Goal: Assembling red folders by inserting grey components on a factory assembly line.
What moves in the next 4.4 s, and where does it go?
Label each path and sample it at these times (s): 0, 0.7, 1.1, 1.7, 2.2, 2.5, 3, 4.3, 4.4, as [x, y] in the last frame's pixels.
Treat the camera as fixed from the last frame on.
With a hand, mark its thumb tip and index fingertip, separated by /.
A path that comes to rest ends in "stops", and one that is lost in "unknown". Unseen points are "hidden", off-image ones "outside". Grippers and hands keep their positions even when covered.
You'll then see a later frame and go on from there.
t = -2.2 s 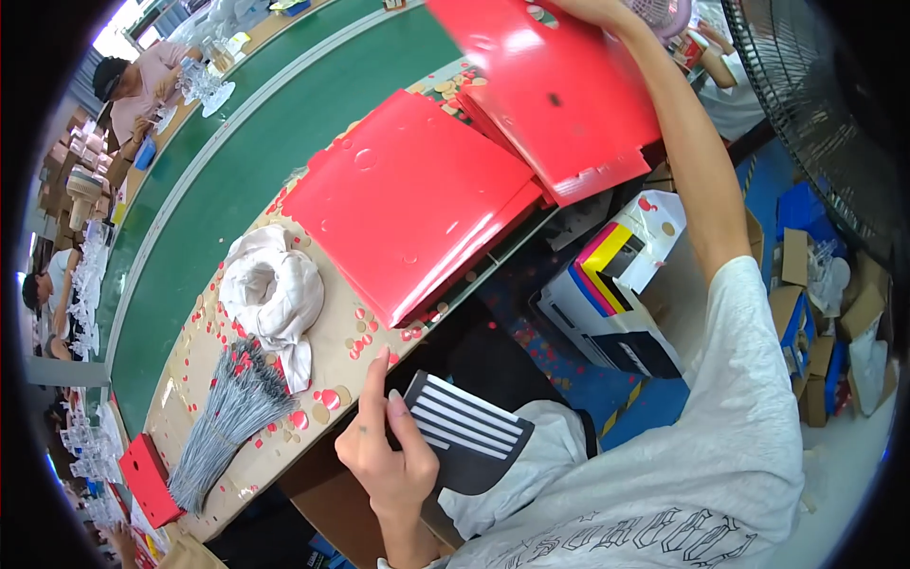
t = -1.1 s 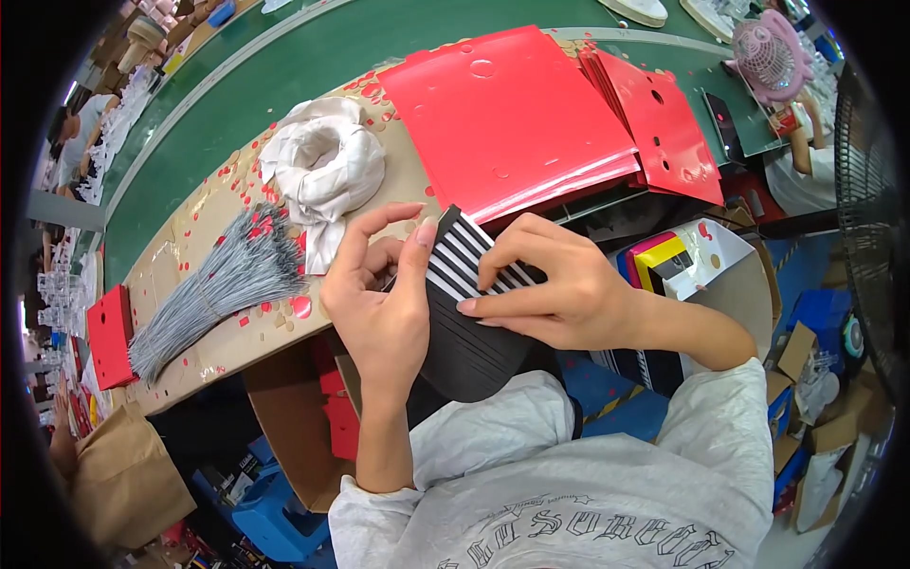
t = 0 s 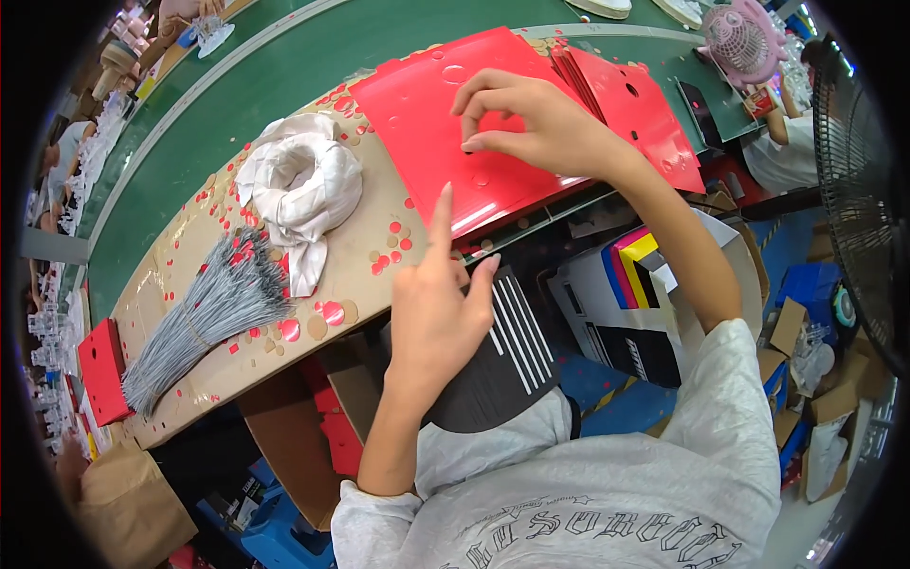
black adhesive foam pad sheet with white stripes: [498, 356] [506, 353] [507, 343] [511, 337] [513, 338] [509, 336] [518, 357] [454, 344] [450, 338]
red die-cut cardboard sheet: [462, 135] [462, 135] [462, 135] [462, 135] [485, 105] [488, 95] [639, 59] [645, 116] [645, 116]
small black foam pad: [468, 149] [451, 156] [451, 156] [451, 156] [454, 152] [456, 150] [607, 72] [638, 129] [638, 129]
left hand: [484, 262]/[450, 196] [487, 250]/[476, 185] [481, 243]/[470, 184] [481, 252]/[470, 182] [481, 251]/[470, 181] [478, 246]/[470, 179] [467, 288]/[469, 232] [380, 256]/[353, 215] [382, 253]/[347, 210]
right hand: [473, 145]/[477, 134] [457, 111]/[450, 96] [470, 89]/[459, 65] [462, 57]/[458, 36] [454, 17]/outside outside outside [487, 353]/[472, 341] [488, 358]/[468, 342]

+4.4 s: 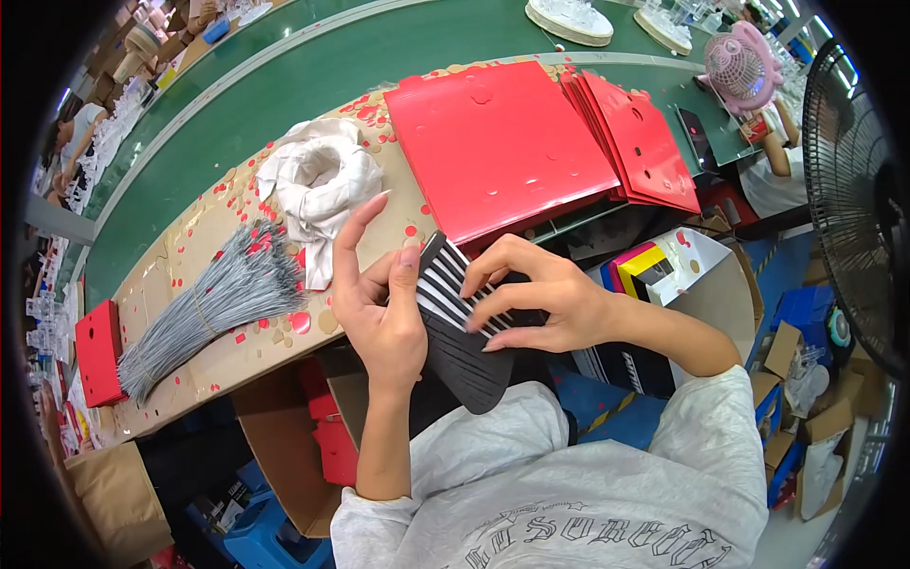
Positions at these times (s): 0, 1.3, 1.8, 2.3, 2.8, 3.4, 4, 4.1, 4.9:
black adhesive foam pad sheet with white stripes: [464, 330] [506, 357] [509, 355] [511, 352] [414, 357] [410, 355] [414, 355] [418, 348] [492, 322]
red die-cut cardboard sheet: [498, 147] [498, 147] [498, 147] [498, 147] [498, 147] [499, 145] [500, 136] [509, 131] [646, 143]
small black foam pad: hidden [472, 175] [466, 178] [466, 178] [466, 178] [464, 177] [458, 179] [463, 173] [578, 156]
left hand: [406, 246]/[376, 205] [499, 262]/[480, 202] [496, 259]/[478, 202] [494, 259]/[479, 202] [495, 260]/[480, 206] [486, 271]/[476, 202] [491, 267]/[473, 207] [496, 260]/[478, 202] [438, 231]/[442, 246]
right hand: [497, 353]/[480, 335] [478, 172]/[482, 166] [474, 141]/[468, 119] [478, 98]/[475, 81] [481, 88]/[468, 73] [491, 78]/[469, 48] [481, 80]/[463, 50] [478, 67]/[453, 37] [558, 129]/[552, 97]

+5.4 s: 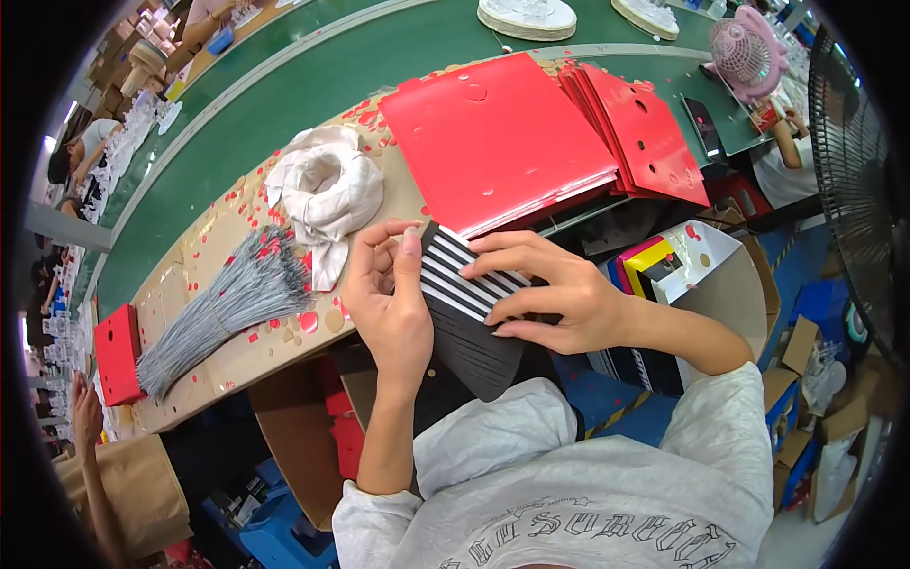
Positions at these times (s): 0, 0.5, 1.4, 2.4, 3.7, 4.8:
black adhesive foam pad sheet with white stripes: [473, 316] [467, 326] [512, 341] [514, 345] [528, 339] [504, 329]
red die-cut cardboard sheet: [495, 142] [495, 142] [495, 142] [495, 142] [525, 87] [639, 124]
small black foam pad: hidden hidden [465, 169] [467, 169] [525, 155] hidden
left hand: [407, 231]/[410, 224] [410, 238]/[406, 225] [510, 251]/[486, 196] [503, 252]/[485, 196] [515, 265]/[498, 208] [466, 239]/[457, 268]
right hand: [506, 333]/[499, 319] [502, 340]/[491, 330] [464, 167]/[468, 158] [492, 91]/[479, 69] outside [588, 111]/[579, 85]

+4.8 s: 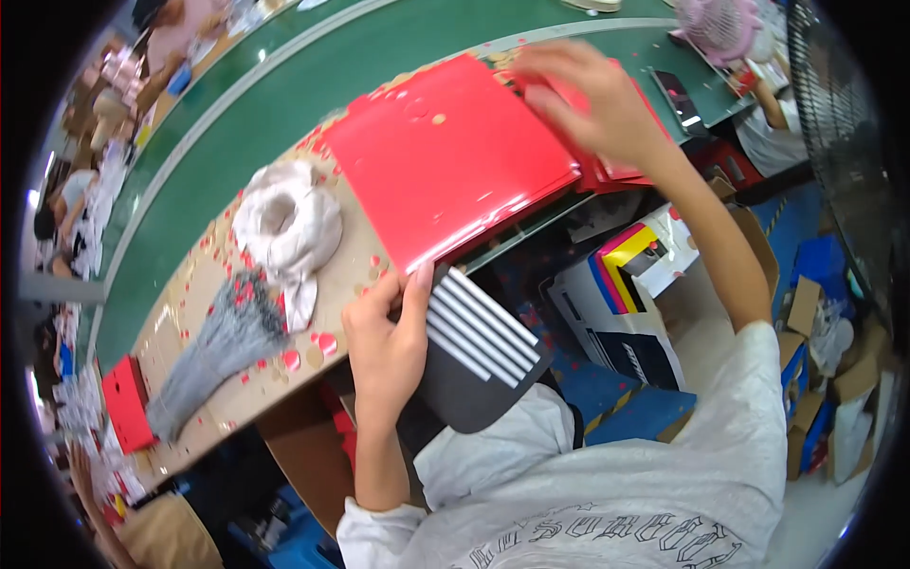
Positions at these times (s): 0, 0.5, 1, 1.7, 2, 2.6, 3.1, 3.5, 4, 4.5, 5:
black adhesive foam pad sheet with white stripes: [473, 356] [435, 352] [423, 362] [483, 373] [483, 370] [481, 363] [483, 357] [482, 360] [491, 360] [476, 351] [480, 366]
red die-cut cardboard sheet: [448, 159] [448, 159] [448, 159] [448, 159] [448, 159] [448, 159] [448, 159] [442, 168] [437, 148] [435, 107] [631, 48]
small black foam pad: hidden hidden hidden [418, 196] [417, 198] [418, 195] [418, 195] [415, 196] [413, 193] [418, 178] [602, 70]
left hand: [422, 269]/[420, 298] [386, 265]/[405, 291] [363, 271]/[391, 297] [471, 283]/[432, 224] [465, 277]/[435, 221] [455, 275]/[434, 223] [457, 276]/[437, 224] [451, 270]/[434, 224] [463, 264]/[439, 222] [445, 271]/[434, 211] [429, 289]/[427, 243]
right hand: [542, 106]/[528, 79] [493, 368]/[480, 360] [473, 376]/[453, 373] [418, 188]/[424, 182] [415, 190]/[423, 183] [424, 156]/[421, 147] [436, 118]/[422, 100] [418, 98]/[411, 88] [414, 70]/[393, 46] outside outside

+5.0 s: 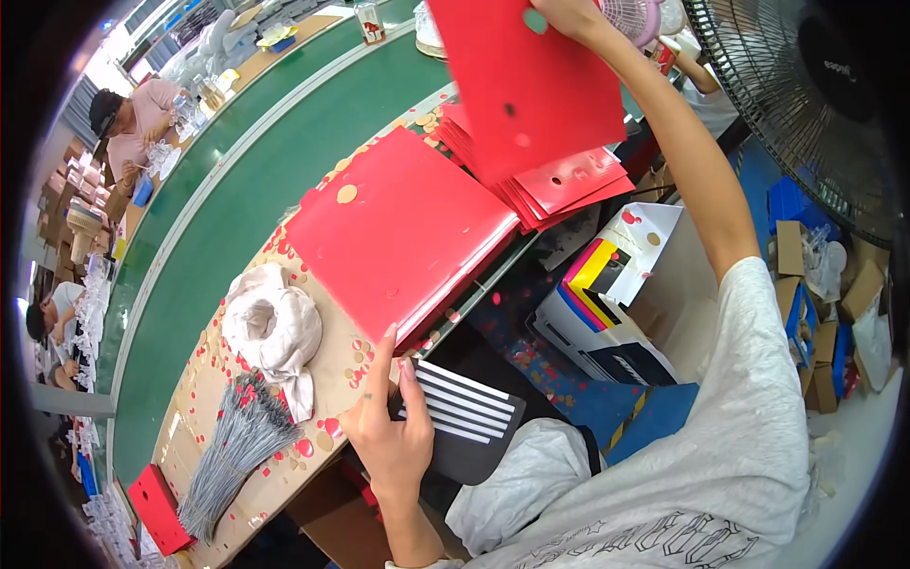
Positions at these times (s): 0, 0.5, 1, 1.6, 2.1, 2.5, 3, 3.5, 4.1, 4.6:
black adhesive foam pad sheet with white stripes: [464, 421] [459, 433] [441, 448] [433, 470] [427, 433] [419, 408] [463, 423] [469, 412] [468, 405] [468, 403]
red die-cut cardboard sheet: [529, 78] [535, 156] [540, 147] stops
small black foam pad: [509, 110] [542, 167] stops
left hand: [401, 366]/[386, 327] [393, 372]/[378, 339] [378, 371]/[347, 337] [389, 441]/[394, 430] [387, 378]/[399, 375] [371, 350]/[387, 358] [456, 344]/[418, 306] [447, 337]/[392, 295] [437, 335]/[394, 295] [432, 329]/[392, 296]
right hand: outside [491, 83]/[481, 80] [491, 453]/[440, 442] [488, 463]/[467, 465] [479, 439]/[472, 430] [473, 417]/[466, 406] [374, 273]/[378, 266] [372, 277]/[378, 274] [379, 247]/[366, 223] [374, 189]/[358, 183]

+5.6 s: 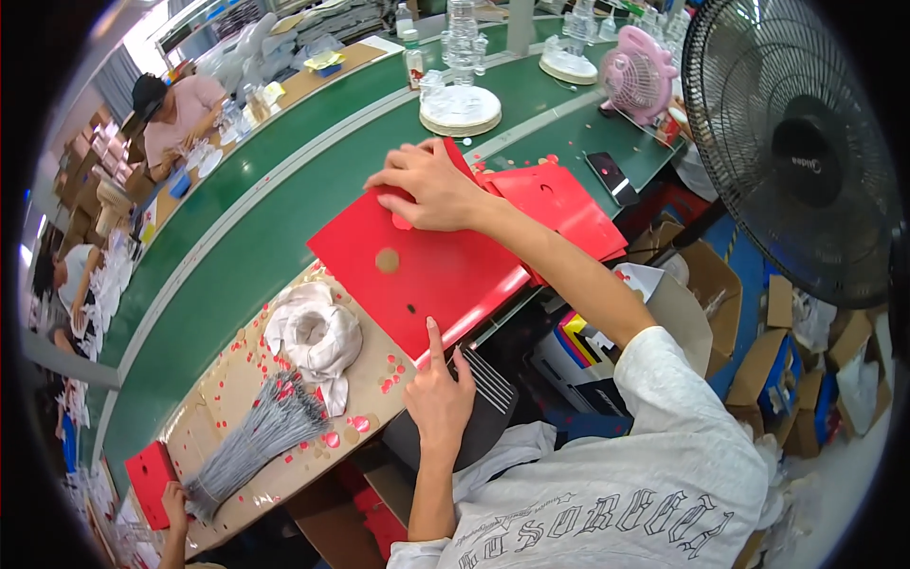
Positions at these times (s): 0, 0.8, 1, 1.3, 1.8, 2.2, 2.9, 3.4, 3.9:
black adhesive foam pad sheet with white stripes: [481, 405] [474, 429] [462, 418] [454, 409] [461, 420] [468, 418] [480, 440] [467, 442] [466, 430]
red die-cut cardboard sheet: [419, 256] [555, 219] stops
small black foam pad: [411, 309] [550, 238] stops
left hand: [456, 352]/[431, 319] [435, 380]/[427, 370] [405, 373]/[404, 378] [396, 368]/[402, 381] [421, 376]/[434, 380] [426, 369]/[427, 377] [448, 386]/[448, 397] [441, 388]/[442, 400] [437, 379]/[441, 387]
right hand: [388, 199]/[375, 191] [541, 165]/[525, 166] [512, 168]/[502, 154] [467, 398]/[431, 384] [462, 387]/[438, 380] [461, 386]/[442, 376] [471, 402]/[464, 390] [462, 401]/[455, 391] [456, 389]/[455, 381]

